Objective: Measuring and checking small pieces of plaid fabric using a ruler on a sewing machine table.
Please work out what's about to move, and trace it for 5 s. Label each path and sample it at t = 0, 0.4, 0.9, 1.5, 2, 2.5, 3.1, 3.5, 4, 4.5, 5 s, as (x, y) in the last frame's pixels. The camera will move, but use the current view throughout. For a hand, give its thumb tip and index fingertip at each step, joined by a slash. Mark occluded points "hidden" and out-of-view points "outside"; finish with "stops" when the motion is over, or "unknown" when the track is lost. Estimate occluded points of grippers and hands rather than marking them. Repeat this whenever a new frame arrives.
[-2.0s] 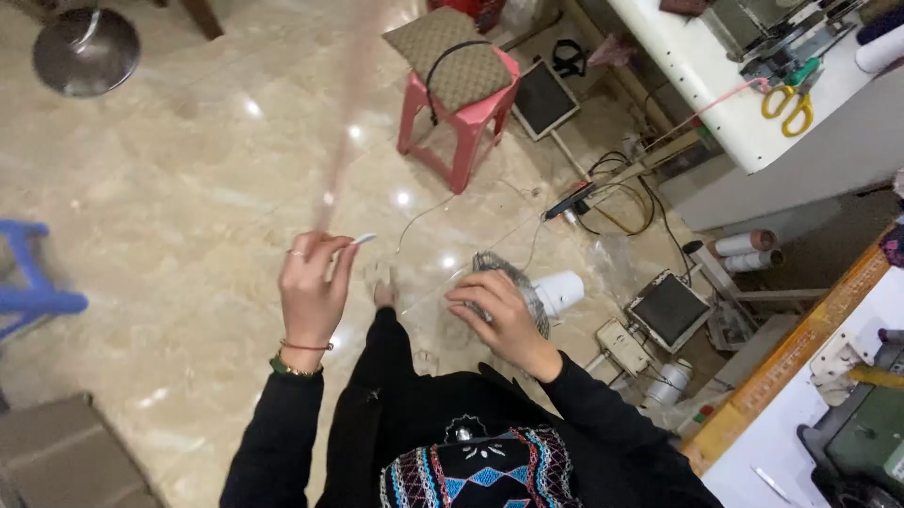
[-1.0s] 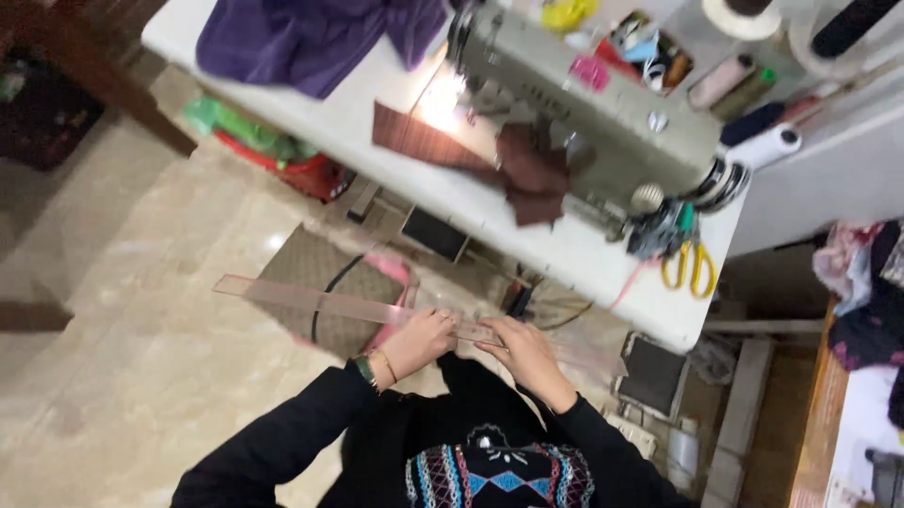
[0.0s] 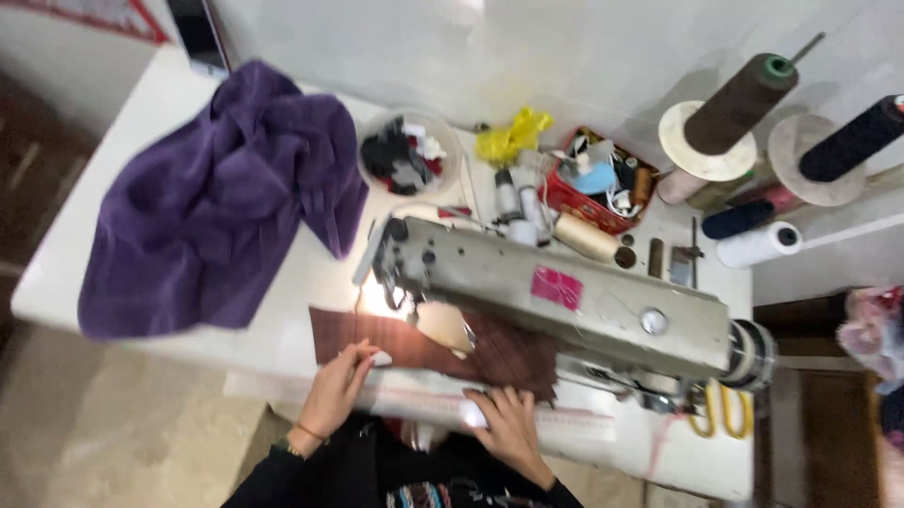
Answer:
long clear ruler with red markings: (421, 405) (392, 366) (386, 358) (391, 366) (382, 362) (387, 370) (396, 349) (341, 368) (348, 372) (356, 367) (357, 370)
white tailor's chalk: (381, 358) (364, 316) (334, 353) hidden hidden (297, 366) (315, 368) (304, 363) (296, 363) stops
small pentagonal brown plaid fabric piece: hidden hidden hidden hidden hidden (325, 350) (323, 338) (315, 335) (303, 323) (305, 331) (305, 331)
left hand: (373, 366)/(379, 359) (357, 314)/(363, 316) (330, 355)/(335, 341) (360, 363)/(362, 352) (362, 355)/(359, 355) (283, 370)/(294, 346) (309, 369)/(307, 369) (297, 365)/(295, 364) (291, 362)/(288, 362) (280, 365)/(282, 367) (282, 367)/(285, 366)
right hand: (466, 424)/(467, 391) (438, 393)/(450, 362) (434, 383)/(453, 360) (474, 307)/(501, 302) (445, 329)/(442, 329) (336, 348)/(337, 329) (414, 356)/(426, 357) (367, 387)/(362, 364) (385, 392)/(374, 361) (405, 393)/(393, 363) (406, 398)/(388, 372)

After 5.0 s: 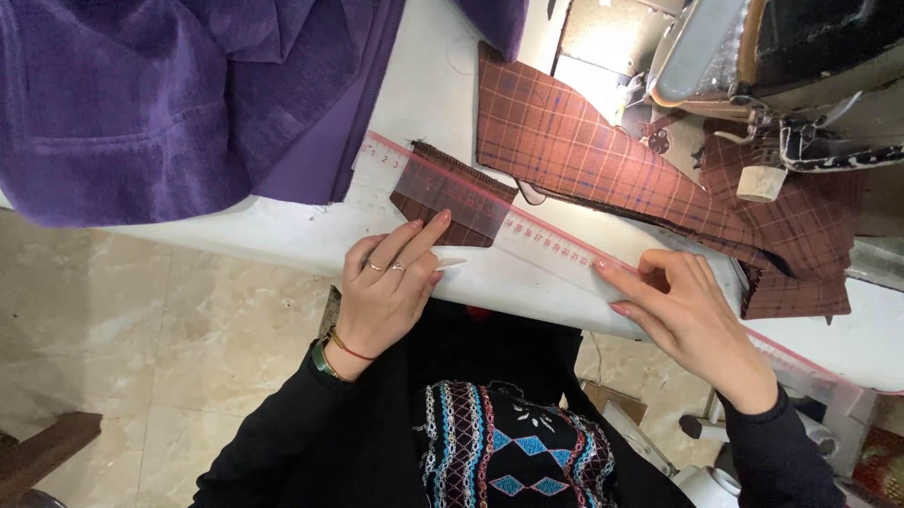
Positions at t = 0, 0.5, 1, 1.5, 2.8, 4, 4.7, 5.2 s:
white tailor's chalk: (451, 261) (453, 264) (463, 273) (461, 274) (589, 269) stops
left hand: (437, 266)/(435, 262) (439, 268)/(435, 266) (451, 276)/(445, 275) (449, 277)/(443, 278) (476, 285)/(467, 247) (476, 282)/(472, 233) (477, 285)/(475, 234) (473, 281)/(465, 235)
right hand: (624, 305)/(601, 268) (626, 304)/(598, 272) (633, 307)/(604, 278) (636, 308)/(605, 281) (603, 274)/(607, 277) (599, 279)/(599, 280) stops

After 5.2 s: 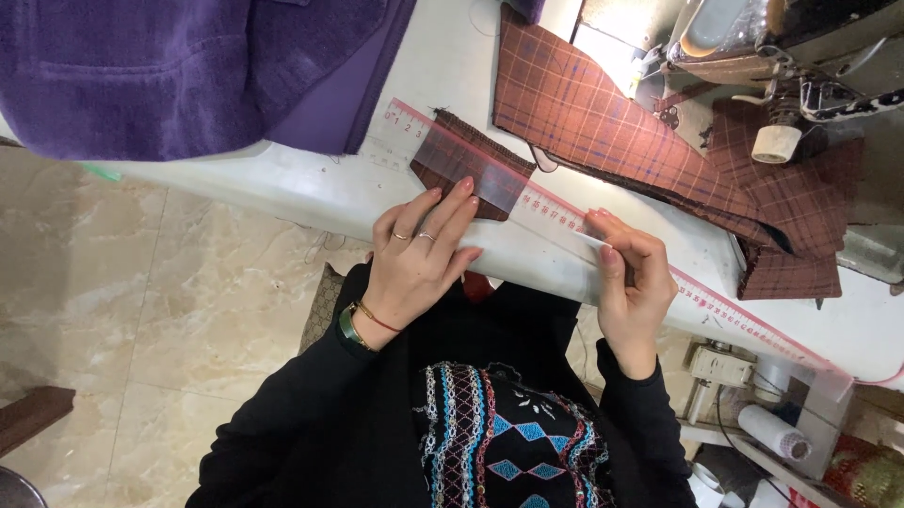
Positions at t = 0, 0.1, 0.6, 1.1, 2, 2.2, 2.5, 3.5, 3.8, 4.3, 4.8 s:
white tailor's chalk: (590, 237) (590, 238) (591, 239) (587, 240) (597, 233) (541, 166) (543, 164) (581, 249) (590, 232) (575, 227) (575, 227)
left hand: (481, 244)/(477, 197) (463, 232)/(467, 200) (429, 217)/(463, 185) (510, 256)/(499, 198) (511, 250)/(489, 181) (511, 249)/(487, 187) (501, 245)/(489, 185) (458, 193)/(472, 183) (458, 200)/(479, 177) (459, 201)/(479, 171) (429, 197)/(458, 168)
right hand: (605, 244)/(606, 247) (605, 243)/(606, 247) (606, 244)/(606, 246) (603, 245)/(604, 246) (611, 217)/(589, 223) (543, 168)/(530, 159) (544, 169)/(537, 158) (566, 242)/(575, 243) (579, 229)/(581, 224) (564, 221)/(568, 220) (561, 220)/(567, 221)

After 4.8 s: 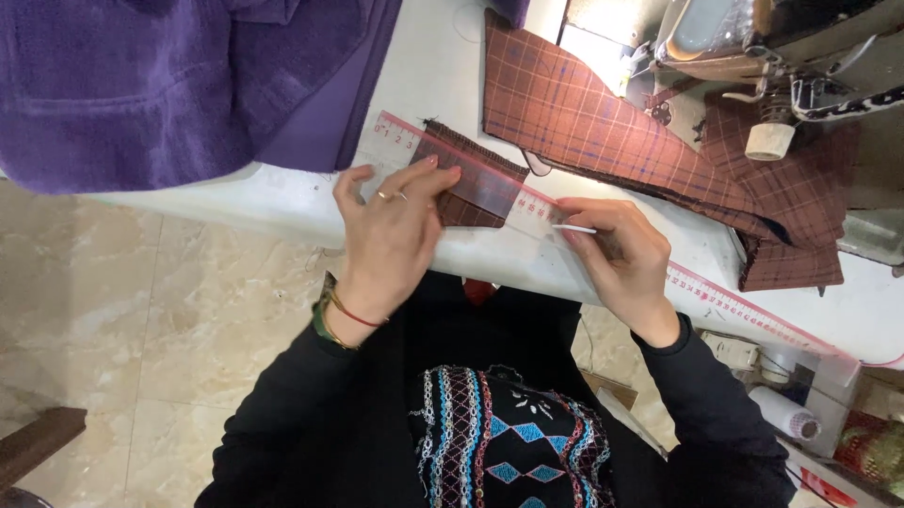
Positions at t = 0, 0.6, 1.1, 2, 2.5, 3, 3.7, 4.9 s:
long clear ruler with red markings: (603, 241) (602, 246) (600, 243) (600, 243) (598, 255) (585, 244) (595, 232) (723, 334)
white tailor's chalk: (575, 229) (575, 229) (576, 228) (567, 221) (501, 150) (515, 160) (535, 175) (777, 392)
left hand: (427, 205)/(454, 175) (498, 262)/(476, 198) (445, 224)/(468, 201) (486, 224)/(475, 193) (494, 231)/(481, 189) (490, 230)/(480, 193) (490, 231)/(483, 187) (595, 231)/(618, 192)
right hand: (561, 222)/(567, 222) (561, 224)/(566, 224) (565, 221)/(569, 224) (569, 221)/(563, 212) (506, 159)/(514, 144) (416, 126)/(427, 122) (543, 179)/(545, 172) (786, 396)/(769, 381)

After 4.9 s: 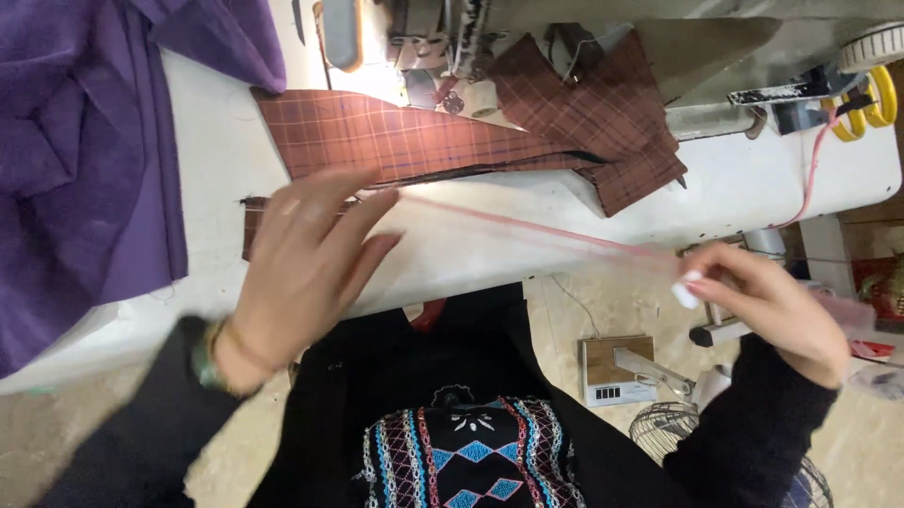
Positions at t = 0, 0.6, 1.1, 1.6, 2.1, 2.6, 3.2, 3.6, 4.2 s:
long clear ruler with red markings: (621, 258) (703, 337) (691, 298) (631, 283) (602, 249) stops
white tailor's chalk: (686, 289) (721, 362) (703, 332) (655, 304) (619, 270) stops
small pentagonal brown plaid fabric piece: (268, 227) (268, 227) (268, 227) (272, 244) (288, 231) (249, 234) (248, 237) (240, 240) (257, 237)
small pentagonal brown plaid fabric piece: hidden hidden (601, 151) (410, 231) stops
left hand: (395, 233)/(389, 193) (504, 55)/(513, 32) (565, 160)/(574, 182) (401, 223)/(364, 185) (265, 228)/(234, 238) (322, 267)/(288, 255) (296, 284)/(273, 279) (169, 292)/(172, 280) (255, 279)/(255, 261)
right hand: (694, 290)/(678, 283) (725, 354)/(719, 358) (707, 324)/(705, 328) (656, 297)/(656, 301) (622, 263)/(623, 266) (621, 261)/(619, 262) stops

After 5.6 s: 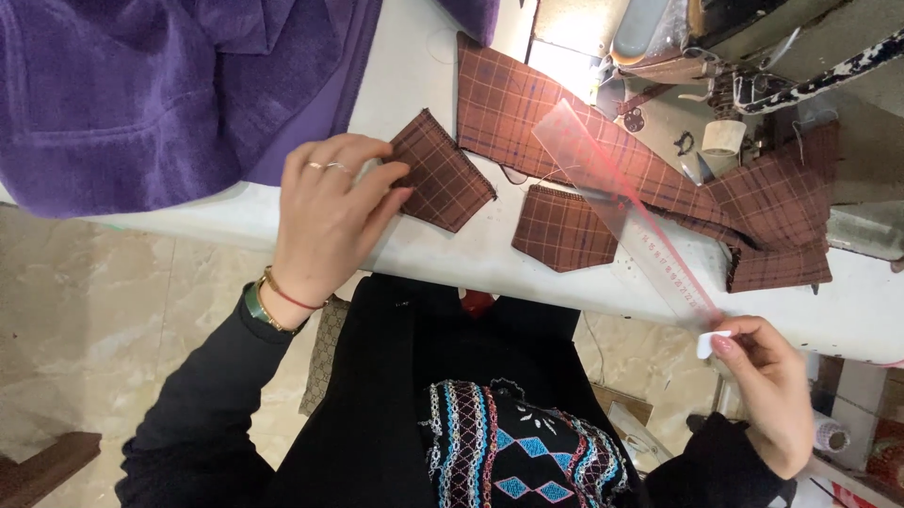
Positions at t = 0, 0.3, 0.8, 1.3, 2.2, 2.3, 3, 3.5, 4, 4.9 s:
long clear ruler with red markings: (703, 315) (606, 318) (576, 315) (604, 312) (629, 314) (628, 312) (575, 309) (581, 305) stops
white tailor's chalk: (710, 343) (619, 345) (590, 346) (614, 342) (635, 342) (636, 341) (593, 334) stops
small pentagonal brown plaid fabric piece: (438, 174) (440, 174) (440, 174) (439, 179) (388, 122) (396, 136) (426, 185) stops
left hand: (405, 182)/(402, 172) (425, 241)/(420, 206) (422, 242)/(418, 219) (431, 226)/(436, 202) (355, 149)/(371, 97) (371, 186)/(408, 121) (433, 261)/(418, 222) (440, 270)/(427, 202) (439, 268)/(428, 201) (443, 267)/(424, 209)
right hand: (716, 338)/(716, 336) (625, 346)/(617, 338) (594, 340)/(592, 343) (621, 335)/(617, 338) (642, 334)/(637, 335) (644, 334)/(639, 333) (596, 325)/(595, 334) (601, 324)/(604, 334) stops

